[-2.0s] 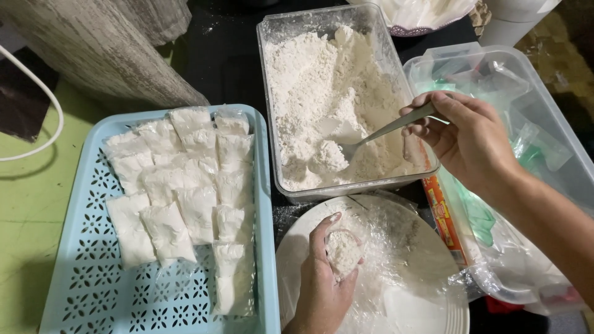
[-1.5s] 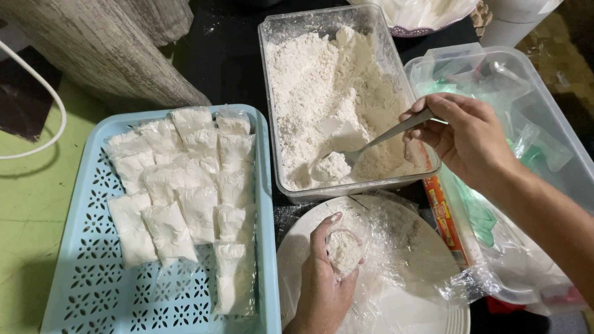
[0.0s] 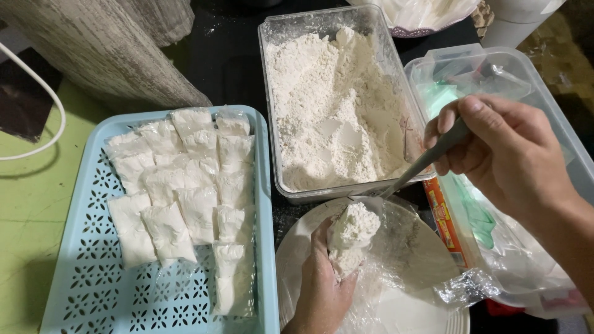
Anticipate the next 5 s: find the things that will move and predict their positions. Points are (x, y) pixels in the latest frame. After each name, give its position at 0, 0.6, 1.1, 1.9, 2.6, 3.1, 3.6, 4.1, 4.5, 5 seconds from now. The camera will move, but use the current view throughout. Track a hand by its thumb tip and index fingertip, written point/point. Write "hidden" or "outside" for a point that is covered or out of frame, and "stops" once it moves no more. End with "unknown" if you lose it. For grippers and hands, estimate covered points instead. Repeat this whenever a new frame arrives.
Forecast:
metal spoon: (408, 175) (398, 245) (387, 166) (412, 161) stops
small clear plastic bag of flour: (346, 260) (340, 259) (340, 255) (353, 259) (387, 246) (374, 254) (354, 266) stops
left hand: (359, 273)/(330, 218) (362, 256)/(335, 219) (358, 263)/(332, 218) (383, 271)/(333, 214) (396, 289)/(373, 234) (366, 270)/(375, 254) (383, 274)/(333, 220) (347, 263)/(343, 227) (344, 267)/(338, 225) (363, 264)/(335, 217)
right hand: (465, 104)/(442, 132) (561, 272)/(484, 269) (408, 166)/(390, 177) (376, 247)/(371, 251) (454, 202)/(443, 203) (407, 182)/(399, 191) (364, 258)/(369, 257) (382, 238)/(387, 238) (433, 216)/(396, 239) (379, 245)/(380, 240)

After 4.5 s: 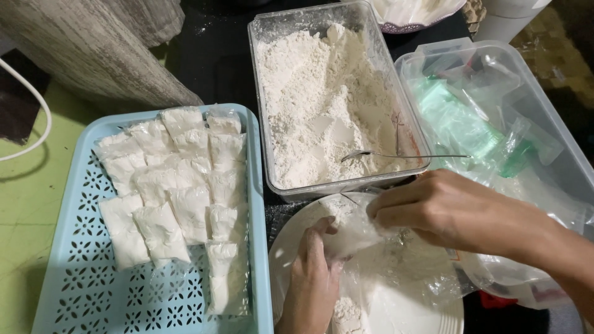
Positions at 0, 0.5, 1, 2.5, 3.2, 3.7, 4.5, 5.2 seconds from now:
metal spoon: (400, 156) (400, 156) (400, 156) (388, 127) (377, 134) (385, 128) (407, 156) (380, 222)
small clear plastic bag of flour: (348, 260) (349, 261) (347, 262) (344, 262) (339, 260) (337, 253) stops
left hand: (338, 265)/(330, 222) (356, 261)/(327, 215) (351, 260)/(340, 223) (357, 254)/(343, 236) (355, 251)/(340, 226) (358, 254)/(330, 217) stops
right hand: (423, 211)/(386, 235) (369, 240)/(370, 236) (363, 258)/(374, 255) (428, 104)/(419, 109) (426, 91)/(407, 101) (450, 73)/(429, 86) (471, 71)/(448, 109) (487, 216)/(450, 241)

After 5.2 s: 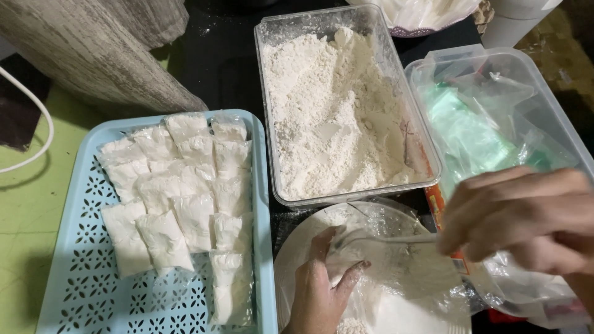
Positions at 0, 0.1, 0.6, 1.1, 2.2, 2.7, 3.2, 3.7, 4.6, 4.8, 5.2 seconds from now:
metal spoon: (394, 240) (386, 220) (361, 156) (372, 146) (418, 162) (391, 209) (398, 123) (350, 160) (369, 137) (377, 125) (373, 152)
left hand: (367, 264)/(340, 229) (358, 273)/(343, 230) (368, 271)/(339, 231) (367, 270)/(346, 232) (366, 270)/(337, 232) (372, 273)/(344, 232) (372, 274)/(350, 235) stops
right hand: (511, 242)/(470, 264) (534, 214)/(534, 237) (396, 146)/(373, 146) (434, 108)/(409, 113) (491, 75)/(454, 108) (439, 170)/(418, 184) (458, 105)/(440, 98) (381, 148)/(363, 147) (435, 98)/(413, 108) (451, 95)/(429, 102) (420, 118)/(399, 131)

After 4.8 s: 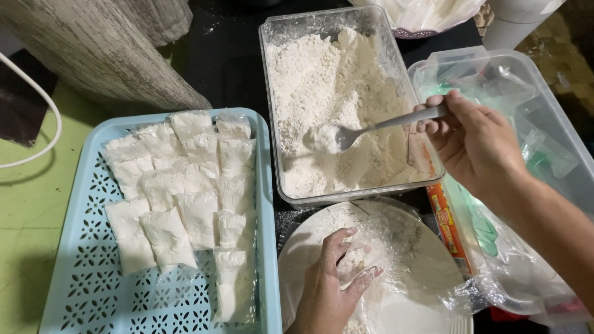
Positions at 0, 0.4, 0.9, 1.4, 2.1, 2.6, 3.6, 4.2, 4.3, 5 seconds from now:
metal spoon: (381, 125) (377, 152) (383, 134) (393, 129) (394, 129) (395, 135) (424, 172) (397, 241) (399, 248) (397, 189)
small clear plastic bag of flour: (355, 266) (355, 267) (355, 267) (355, 268) (354, 268) (355, 268) (352, 266) (355, 267) (354, 270) (358, 299)
left hand: (378, 271)/(355, 235) (379, 272)/(354, 236) (378, 272)/(354, 235) (379, 274)/(357, 236) (379, 273)/(356, 235) (378, 274)/(355, 236) (373, 272)/(350, 232) (376, 273)/(351, 225) (374, 270)/(349, 228) (352, 262)/(363, 235)
right hand: (455, 96)/(433, 103) (424, 118)/(403, 132) (452, 94)/(429, 104) (460, 83)/(441, 96) (458, 94)/(443, 100) (460, 87)/(442, 102) (479, 88)/(463, 127) (465, 222)/(433, 247) (511, 270)/(456, 274) (408, 210)/(397, 198)

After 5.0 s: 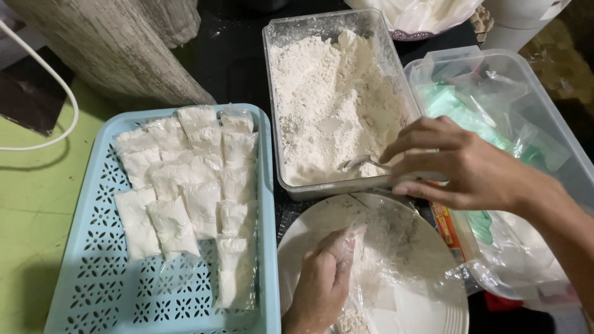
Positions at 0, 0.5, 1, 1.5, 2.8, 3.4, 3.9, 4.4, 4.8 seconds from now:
metal spoon: (385, 167) (404, 164) stops
small clear plastic bag of flour: (354, 283) (351, 298) (369, 251) (351, 216) (356, 237) (358, 253) (356, 229) (343, 238) (341, 248)
left hand: (348, 248)/(359, 222) (342, 251)/(362, 242) (339, 280)/(352, 221) (360, 246)/(357, 227) (354, 255)/(344, 263) (339, 267)/(352, 243) (378, 260)/(345, 223) (368, 261)/(338, 227) (358, 257)/(323, 225)
right hand: (399, 193)/(390, 184) (350, 249)/(353, 248) (425, 207)/(409, 210) (391, 172)/(397, 175) (375, 228)/(373, 242) (383, 234)/(366, 228) (404, 174)/(443, 117) (336, 251)/(329, 208) (343, 269)/(333, 224)

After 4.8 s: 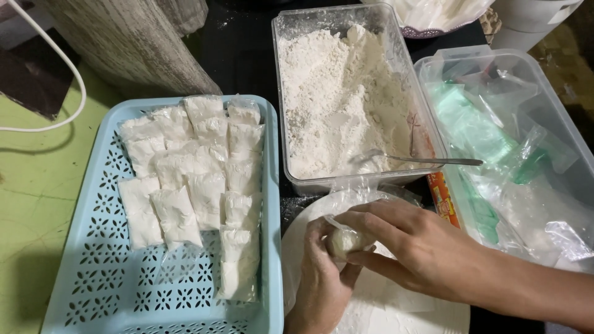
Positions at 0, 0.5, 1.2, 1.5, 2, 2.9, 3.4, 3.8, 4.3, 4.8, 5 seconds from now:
small clear plastic bag of flour: (345, 241) (367, 266) (317, 259) (213, 249) (204, 228) (198, 229) stops
empty clear plastic bag: hidden hidden hidden hidden hidden (355, 253) (373, 243) (374, 242) (377, 231) (368, 239) (363, 247)
left hand: (362, 251)/(328, 217) (380, 252)/(352, 230) (323, 303)/(284, 248) (215, 288)/(186, 254) (204, 279)/(172, 253) (330, 276)/(331, 217) (360, 262)/(357, 240) (353, 258)/(356, 240) (361, 257)/(355, 234) (360, 254)/(366, 246) (358, 249)/(361, 246)
right hand: (349, 260)/(341, 216) (370, 283)/(342, 254) (314, 299)/(285, 269) (216, 256)/(212, 243) (197, 230)/(208, 216) (357, 230)/(346, 217) (389, 213)/(383, 224) (409, 221)/(390, 227) (380, 216)/(383, 203) (371, 217)/(353, 195) (382, 214)/(371, 198)

